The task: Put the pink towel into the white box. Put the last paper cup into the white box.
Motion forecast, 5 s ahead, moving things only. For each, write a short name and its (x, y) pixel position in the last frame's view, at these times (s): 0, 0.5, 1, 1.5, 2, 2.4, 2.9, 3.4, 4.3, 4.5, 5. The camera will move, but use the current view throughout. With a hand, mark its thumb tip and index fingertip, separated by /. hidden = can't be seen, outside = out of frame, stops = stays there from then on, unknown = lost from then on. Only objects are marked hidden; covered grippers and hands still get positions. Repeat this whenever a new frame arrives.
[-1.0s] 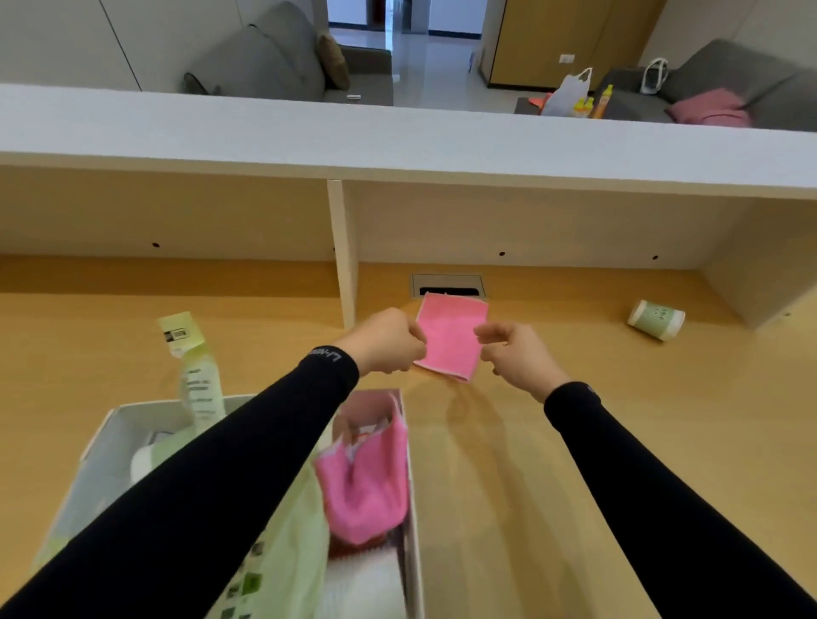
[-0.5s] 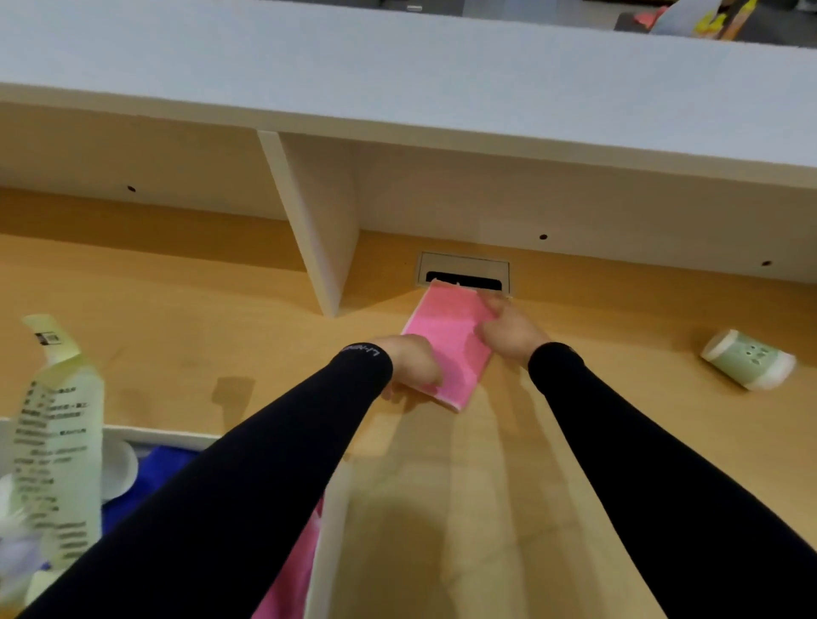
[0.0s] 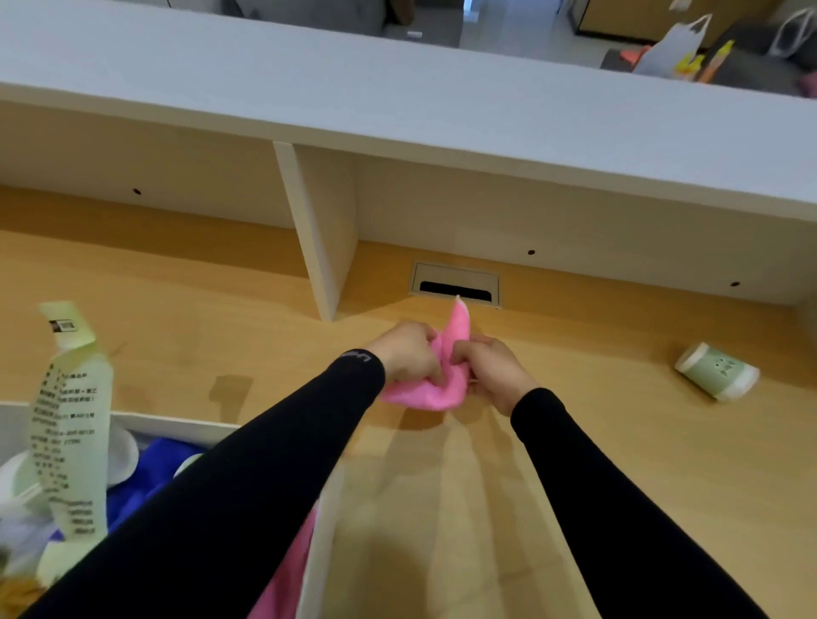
pink towel: (440, 370) (248, 316) (221, 494) (200, 441) stops
green and white paper cup: (717, 371) (717, 371) (717, 371) (717, 371) (717, 371) (717, 371) (729, 383) (674, 337) outside outside outside
left hand: (443, 379)/(441, 350) (166, 318)/(194, 268) (129, 504)/(138, 519) (251, 431)/(288, 415) (648, 376)/(648, 371) (748, 392)/(717, 357) (740, 384)/(714, 345) (666, 314)/(691, 304) outside outside outside
right hand: (450, 362)/(440, 357) (222, 283)/(301, 262) (196, 518)/(248, 539) (348, 441)/(365, 428) (746, 410)/(729, 390) (786, 414)/(786, 403) (754, 391)/(741, 384) (739, 330)/(691, 338) outside outside (234, 584)/(195, 614)

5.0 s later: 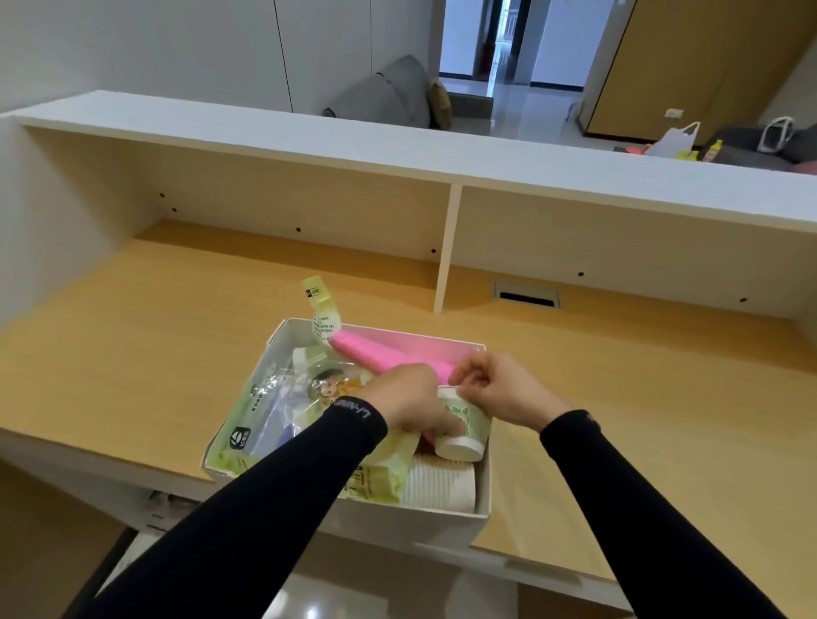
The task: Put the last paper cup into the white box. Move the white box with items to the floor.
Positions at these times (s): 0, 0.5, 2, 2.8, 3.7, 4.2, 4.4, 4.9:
pink towel: (393, 359) (393, 359) (101, 165) outside outside outside (74, 553) (205, 553)
green and white paper cup: (463, 424) (468, 444) outside hidden outside outside outside outside
white box with items: (357, 428) (357, 428) outside hidden outside outside outside (100, 614)
left hand: (462, 429)/(433, 427) (277, 314)/(271, 316) outside unknown
right hand: (459, 390)/(451, 390) (508, 376)/(496, 361) (41, 435)/(86, 507) unknown

